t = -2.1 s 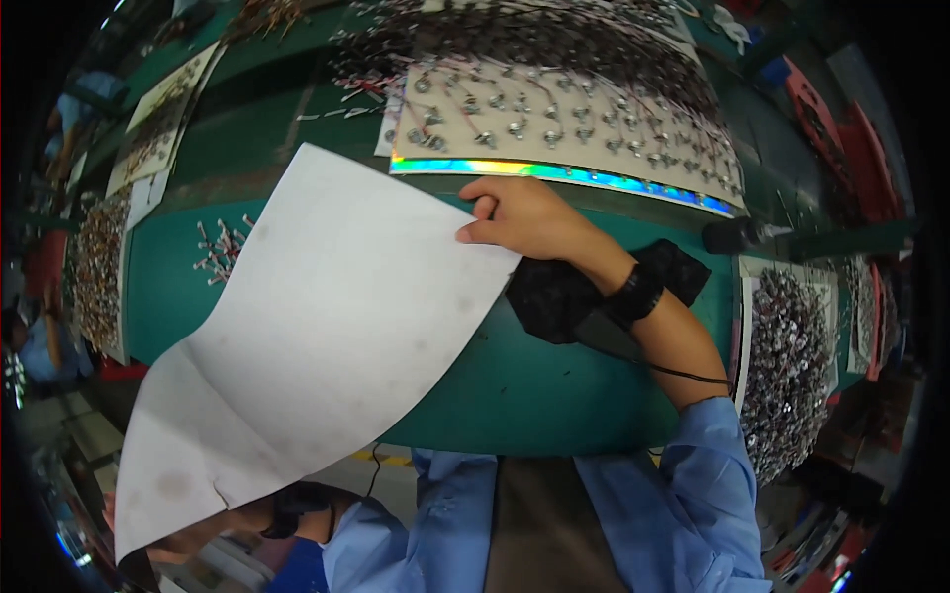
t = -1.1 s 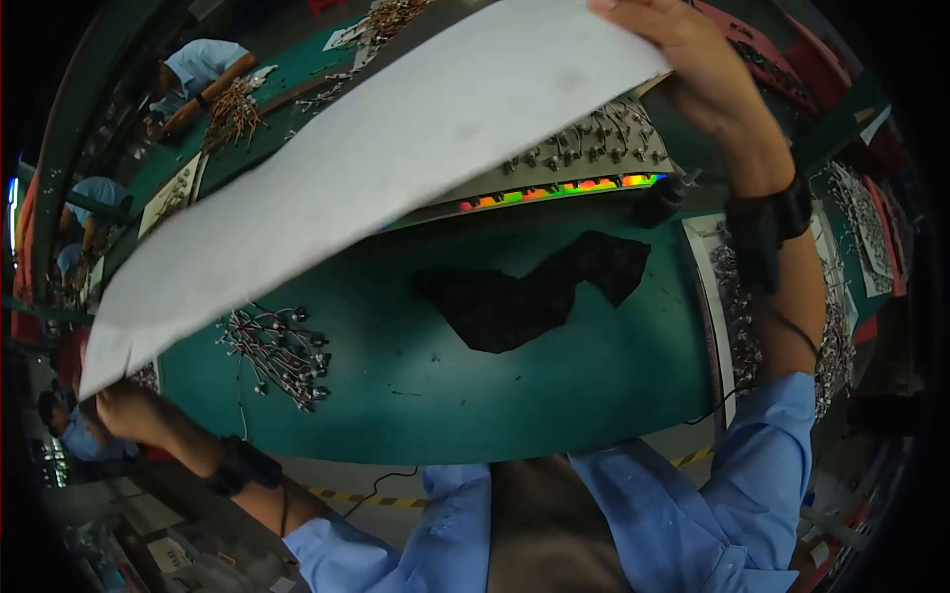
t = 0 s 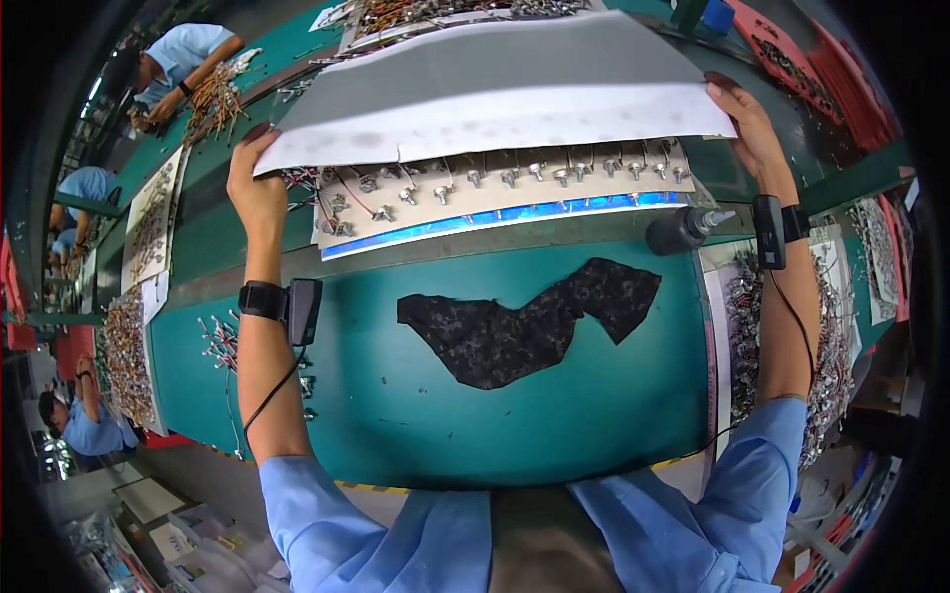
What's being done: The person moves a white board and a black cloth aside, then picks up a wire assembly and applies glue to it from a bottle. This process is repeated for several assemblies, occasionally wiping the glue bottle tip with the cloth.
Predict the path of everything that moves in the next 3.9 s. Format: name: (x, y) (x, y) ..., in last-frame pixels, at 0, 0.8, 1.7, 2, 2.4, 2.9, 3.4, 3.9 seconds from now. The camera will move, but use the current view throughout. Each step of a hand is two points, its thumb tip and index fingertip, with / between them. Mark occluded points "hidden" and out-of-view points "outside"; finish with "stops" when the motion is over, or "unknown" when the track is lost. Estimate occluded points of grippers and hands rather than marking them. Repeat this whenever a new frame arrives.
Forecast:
dark glue bottle: (680, 231) (680, 231) (680, 231) (679, 218) (668, 229) (594, 309) (581, 273) (566, 285)
left hand: (268, 165)/(272, 134) (283, 178)/(294, 145) (529, 236)/(529, 203) (684, 251)/(662, 191) (691, 264)/(668, 214) (551, 364)/(536, 308) (433, 318)/(412, 308) (442, 327)/(450, 324)
right hand: (715, 87)/(704, 79) (704, 107)/(698, 101) unknown

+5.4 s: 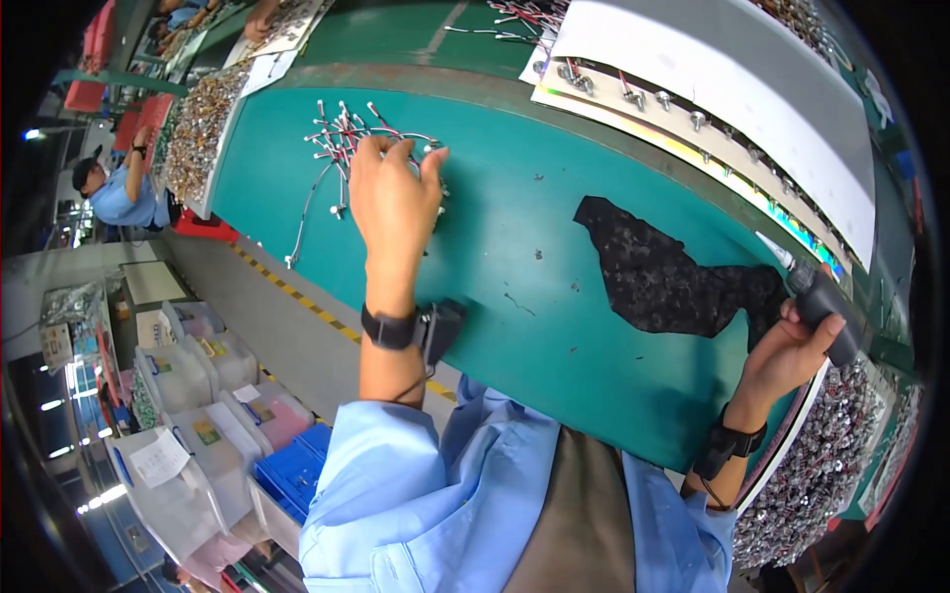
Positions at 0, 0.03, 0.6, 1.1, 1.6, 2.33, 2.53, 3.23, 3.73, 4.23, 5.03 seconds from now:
dark glue bottle: (819, 304) (818, 301) (848, 317) (886, 327) (856, 201) (830, 169) (830, 165) (816, 169) (820, 205) (796, 236) (783, 237)
wire assembly with metal head: hidden hidden (375, 103) (581, 145) (537, 137) (522, 184) (526, 183) (537, 161) (577, 153) (609, 178) (617, 188)
left hand: (447, 157)/(422, 149) (427, 153)/(403, 149) (400, 109)/(393, 108) (581, 165)/(583, 139) (548, 156)/(540, 142) (533, 204)/(514, 203) (534, 202)/(516, 202) (539, 177)/(536, 176) (569, 177)/(572, 154) (598, 205)/(601, 174) (605, 214)/(608, 187)
right hand: (838, 316)/(831, 284) (838, 315)/(830, 283) (866, 340)/(861, 287) unknown

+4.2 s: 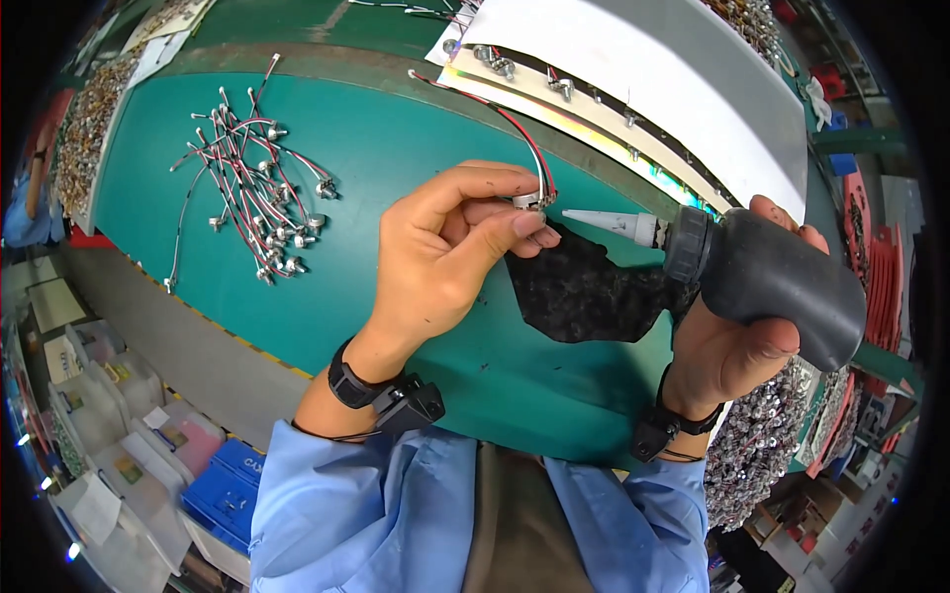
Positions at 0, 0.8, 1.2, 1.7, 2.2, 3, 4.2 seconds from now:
dark glue bottle: (767, 277) (754, 278) (754, 279) (755, 279) (757, 279) (759, 264) (813, 238)
wire assembly with metal head: (542, 187) (551, 200) (550, 201) (549, 200) (548, 201) (544, 197) (520, 186)
left hand: (525, 219)/(531, 181) (534, 230)/(540, 198) (532, 229)/(538, 196) (532, 231)/(538, 199) (531, 230)/(534, 195) (526, 227)/(534, 192) (491, 214)/(503, 177)
right hand: (788, 348)/(805, 212) (765, 361)/(800, 211) (764, 351)/(791, 215) unknown

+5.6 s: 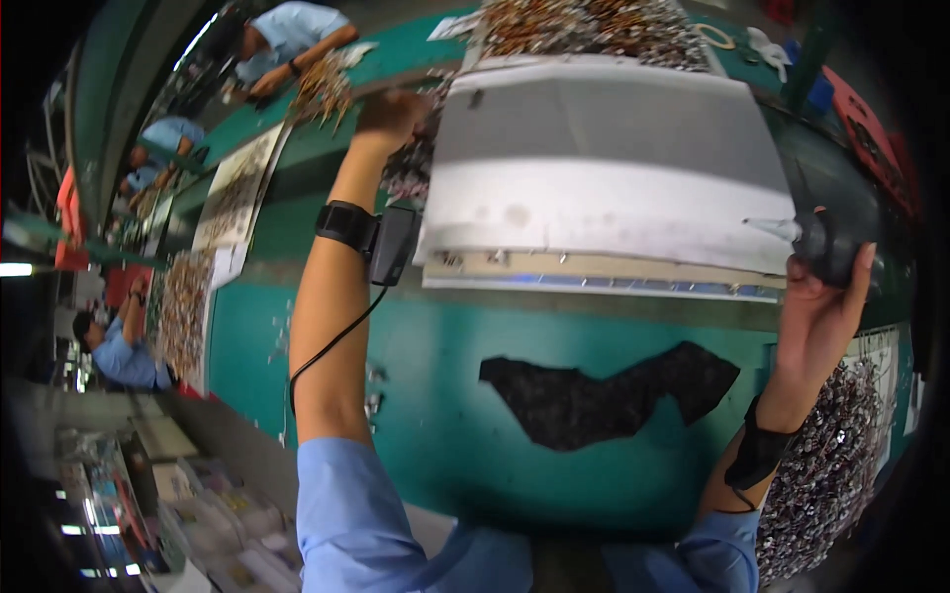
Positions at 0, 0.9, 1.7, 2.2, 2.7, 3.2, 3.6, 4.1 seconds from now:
dark glue bottle: (828, 246) (797, 260) (635, 385) (624, 387) (624, 385) (624, 384) (627, 381) (635, 353)
wire assembly with metal head: hidden (353, 365) (491, 367) stops
left hand: (432, 103)/(427, 105) (378, 369)/(369, 358) (492, 384)/(486, 367) stops
right hand: (866, 254)/(846, 215) (843, 274)/(806, 219) (635, 445)/(667, 298) (617, 448)/(658, 300) unknown

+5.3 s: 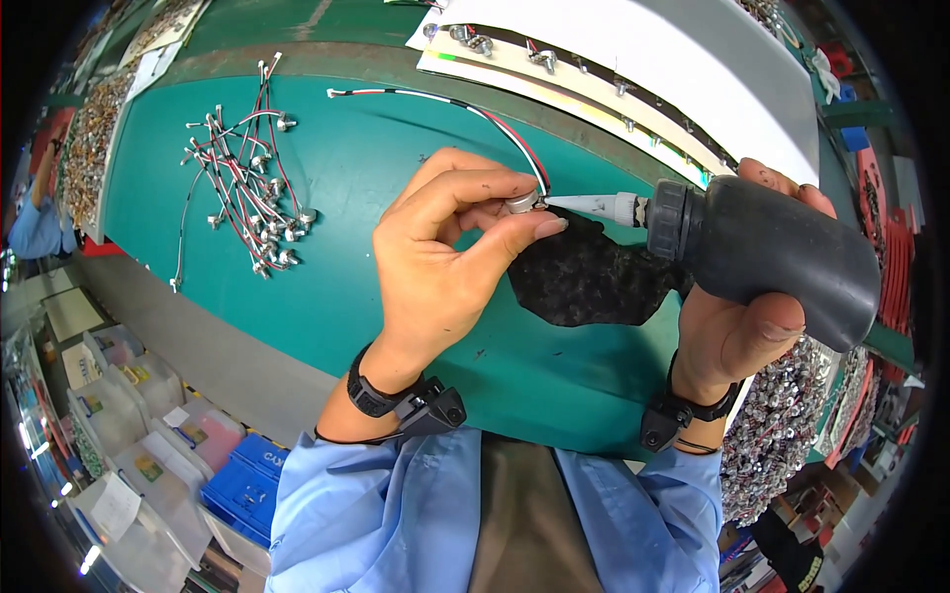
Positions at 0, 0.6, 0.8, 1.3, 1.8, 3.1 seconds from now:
dark glue bottle: (769, 252) (862, 211) (879, 250) (875, 265) (869, 249) (842, 218)
wire assembly with metal head: (534, 188) (498, 157) outside outside outside outside
left hand: (533, 222)/(528, 188) (511, 191)/(497, 156) outside outside outside (322, 106)/(333, 88)
right hand: (792, 325)/(798, 166) (898, 254)/(869, 175) (896, 271)/(881, 217) (893, 288)/(880, 241) (892, 273)/(874, 220) (878, 250)/(852, 192)

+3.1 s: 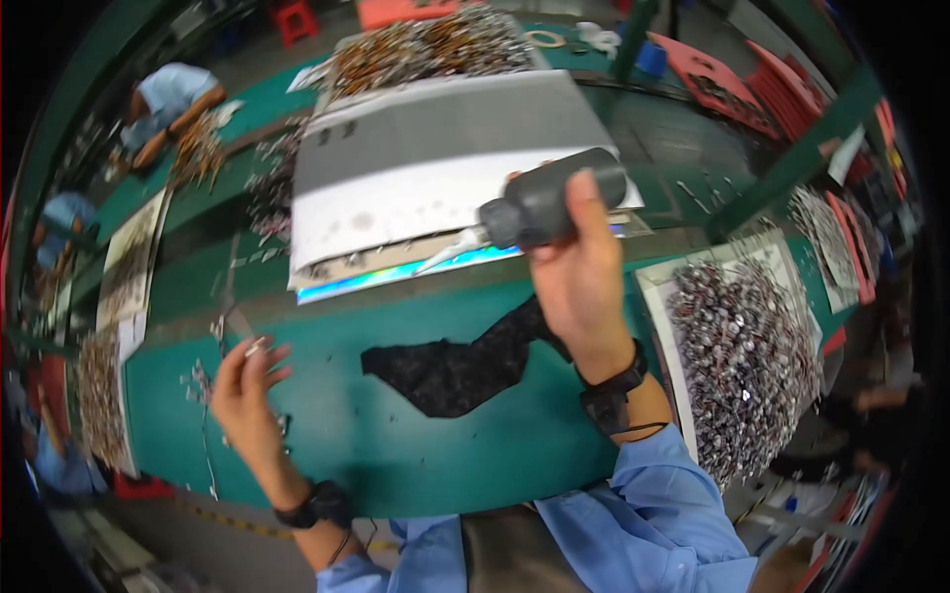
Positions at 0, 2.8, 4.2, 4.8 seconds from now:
dark glue bottle: (549, 202) hidden (662, 158) (675, 163)
wire assembly with metal head: (254, 341) (377, 335) (342, 104) (369, 105)
left hand: (251, 354)/(253, 340) (369, 357)/(365, 336) (339, 118)/(337, 111) (356, 109)/(350, 106)

